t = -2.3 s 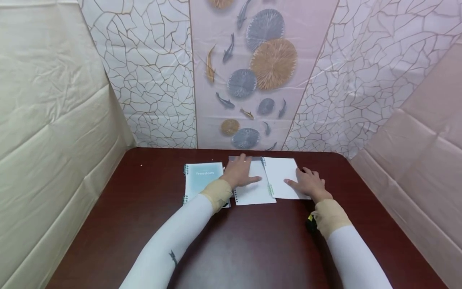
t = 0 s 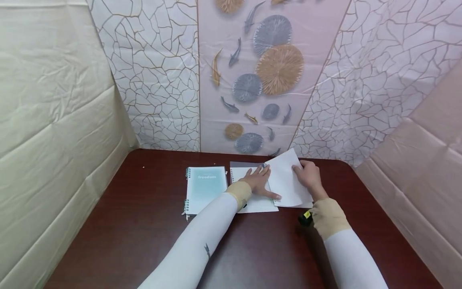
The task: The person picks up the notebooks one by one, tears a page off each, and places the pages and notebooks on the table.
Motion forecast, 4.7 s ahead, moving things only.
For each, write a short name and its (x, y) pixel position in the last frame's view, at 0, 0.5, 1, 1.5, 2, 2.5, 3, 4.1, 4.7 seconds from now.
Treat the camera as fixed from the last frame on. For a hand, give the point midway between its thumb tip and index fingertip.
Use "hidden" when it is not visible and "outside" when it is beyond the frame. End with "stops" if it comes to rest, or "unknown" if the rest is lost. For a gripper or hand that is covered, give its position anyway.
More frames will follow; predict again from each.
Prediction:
white punched notebook page: (286, 180) (287, 182) (287, 184) (291, 182) (296, 186) (304, 177) (326, 176) (327, 191) (331, 188)
right hand: (300, 164) (303, 168) (302, 169) (306, 171) (313, 176) (322, 167) (340, 165) (346, 177) (301, 165)

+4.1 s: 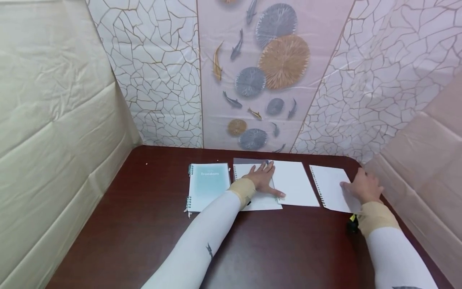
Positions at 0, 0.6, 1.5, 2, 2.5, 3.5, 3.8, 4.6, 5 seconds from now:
left hand: (283, 179) (284, 178) (251, 162) (251, 162) (252, 164) (252, 164) (251, 160) (257, 150) (265, 142)
right hand: (354, 174) (306, 162) (295, 187) (295, 187) (295, 187) (295, 187) (295, 187) (294, 187) (278, 163)

